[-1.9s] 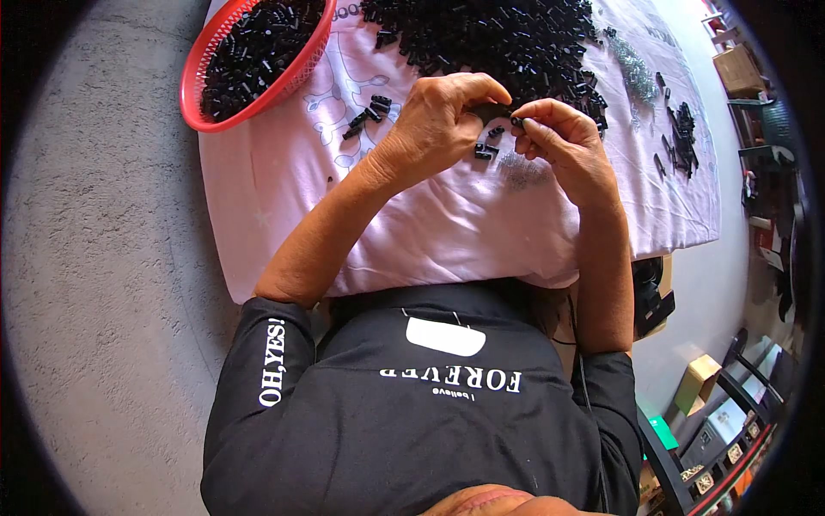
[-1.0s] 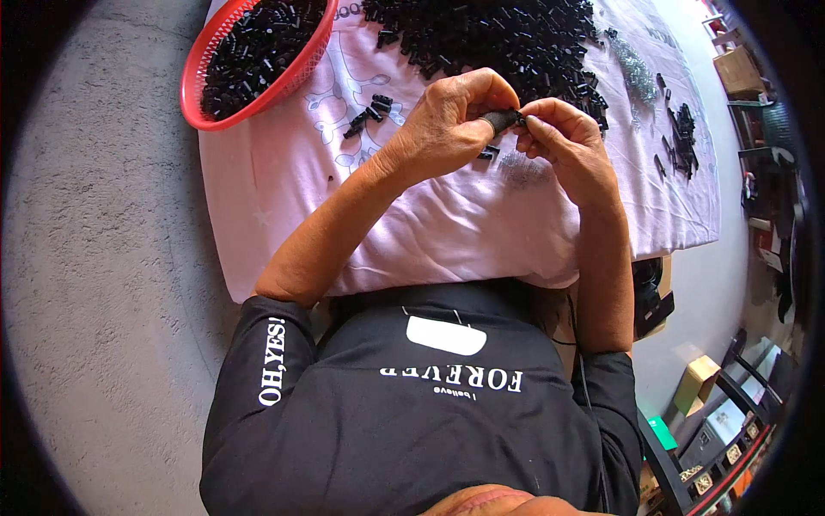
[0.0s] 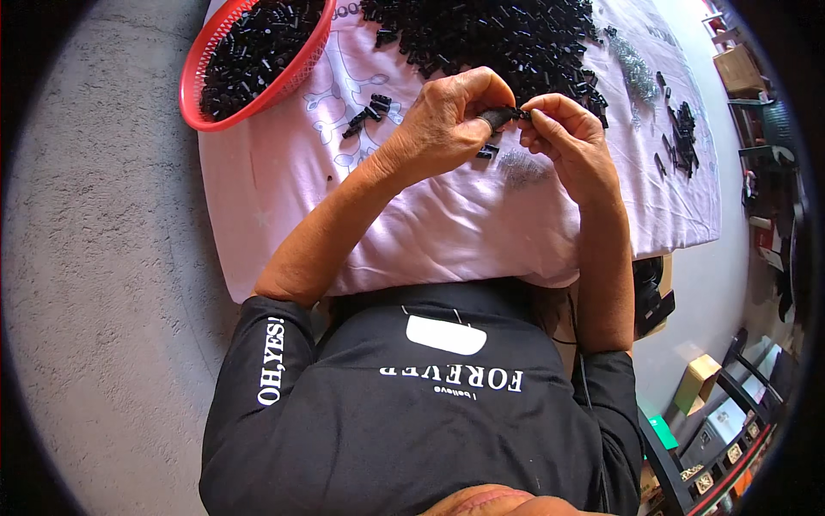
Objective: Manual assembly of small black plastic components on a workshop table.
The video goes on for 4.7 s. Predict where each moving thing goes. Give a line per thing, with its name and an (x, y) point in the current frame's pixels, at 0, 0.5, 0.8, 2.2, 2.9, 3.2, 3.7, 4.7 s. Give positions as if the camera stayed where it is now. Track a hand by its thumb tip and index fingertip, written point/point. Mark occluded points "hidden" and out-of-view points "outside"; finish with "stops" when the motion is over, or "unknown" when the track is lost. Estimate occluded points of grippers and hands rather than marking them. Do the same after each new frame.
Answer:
small black plastic component: (525, 115) (525, 116) (527, 116) (529, 119) (524, 130) (528, 134) (530, 137) hidden
left hand: (486, 119)/(509, 107) (490, 124)/(511, 113) (488, 125)/(516, 114) (497, 129)/(518, 115) (497, 142)/(528, 118) (500, 142)/(530, 124) (505, 143)/(533, 126) (426, 116)/(447, 105)
right hand: (536, 114)/(523, 108) (535, 114)/(522, 108) (538, 113)/(524, 107) (540, 112)/(529, 107) (533, 122)/(526, 105) (535, 125)/(532, 111) (537, 129)/(541, 122) (508, 136)/(504, 127)

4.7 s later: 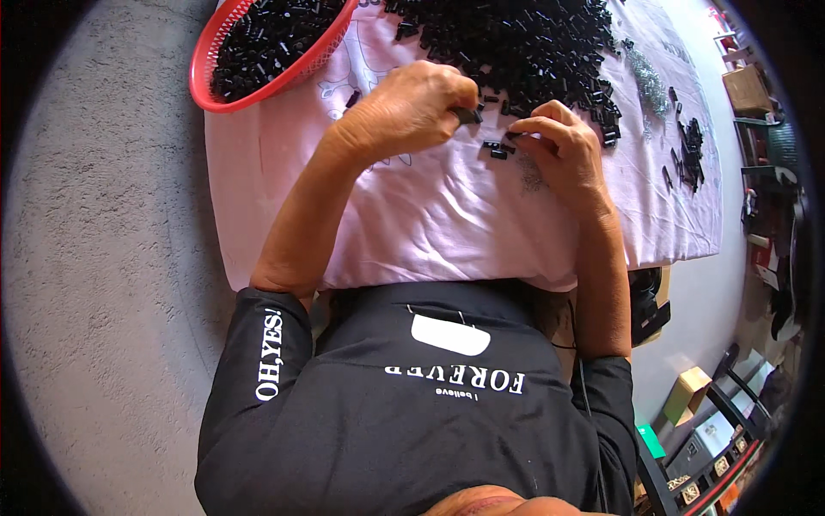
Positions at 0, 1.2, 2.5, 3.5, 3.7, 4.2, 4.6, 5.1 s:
small black plastic component: (512, 135) (569, 105) (538, 116) stops
left hand: (443, 112)/(464, 103) (503, 160)/(518, 158) (504, 116)/(522, 106) (499, 111)/(524, 102) (500, 111)/(523, 102) (514, 116)/(531, 107) (519, 119)/(532, 109) (509, 120)/(531, 109)
right hand: (521, 138)/(518, 129) (568, 109)/(563, 94) (547, 123)/(537, 112) (552, 116)/(538, 106) (553, 115)/(541, 99) (560, 118)/(551, 105) (559, 116)/(547, 104) (555, 116)/(541, 112)

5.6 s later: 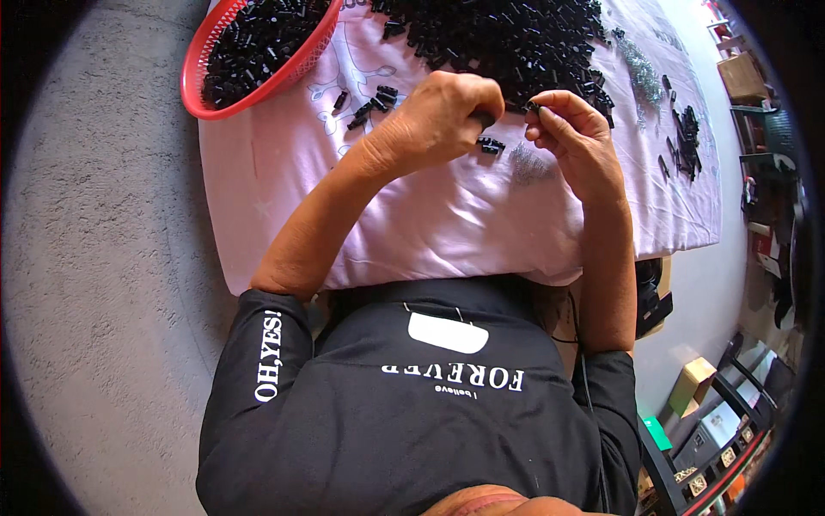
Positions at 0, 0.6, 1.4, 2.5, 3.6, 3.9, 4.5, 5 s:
small black plastic component: (532, 107) (530, 110) (532, 110) (548, 99) (542, 102) (538, 106) (535, 109) (543, 106)
left hand: (476, 116)/(495, 109) (464, 137)/(481, 127) (478, 141)/(501, 132) (469, 134)/(495, 121) (480, 131)/(511, 123) (472, 115)/(508, 97) (499, 108)/(520, 92) (479, 113)/(504, 100)
right hand: (544, 111)/(532, 100) (541, 113)/(528, 103) (543, 111)/(530, 101) (563, 102)/(550, 90) (556, 109)/(544, 95) (551, 111)/(542, 97) (549, 111)/(536, 100) (560, 104)/(542, 100)

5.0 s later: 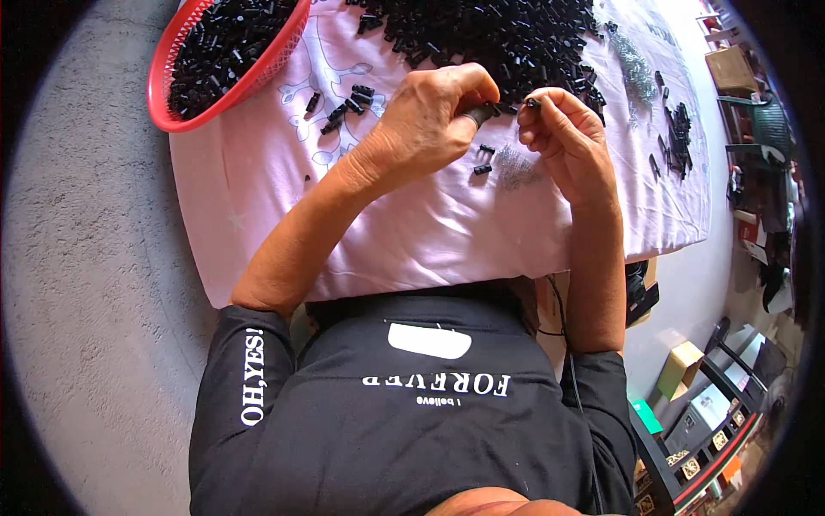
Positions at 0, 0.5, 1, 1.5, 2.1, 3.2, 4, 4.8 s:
small black plastic component: (532, 104) (551, 91) (536, 100) (526, 107) (524, 108) (523, 120) (526, 129) hidden
small black plastic piece: hidden hidden hidden (516, 100) (514, 107) (520, 123) (524, 132) hidden
left hand: (463, 112)/(490, 98) (460, 117)/(490, 103) (481, 144)/(493, 136) (484, 109)/(511, 95) (500, 113)/(508, 104) (499, 128)/(522, 107) (493, 138)/(532, 116) (362, 79)/(367, 74)
right hand: (550, 103)/(531, 98) (566, 97)/(554, 85) (548, 105)/(537, 93) (539, 111)/(528, 97) (536, 112)/(525, 100) (534, 114)/(522, 92) (536, 121)/(534, 109) (517, 123)/(512, 107)

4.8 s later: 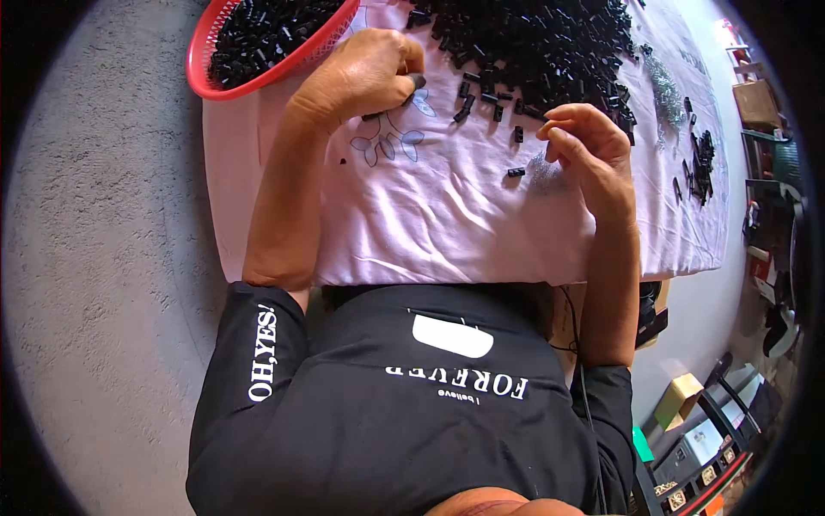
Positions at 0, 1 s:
left hand: (407, 72)/(412, 68) (473, 118)/(488, 111)

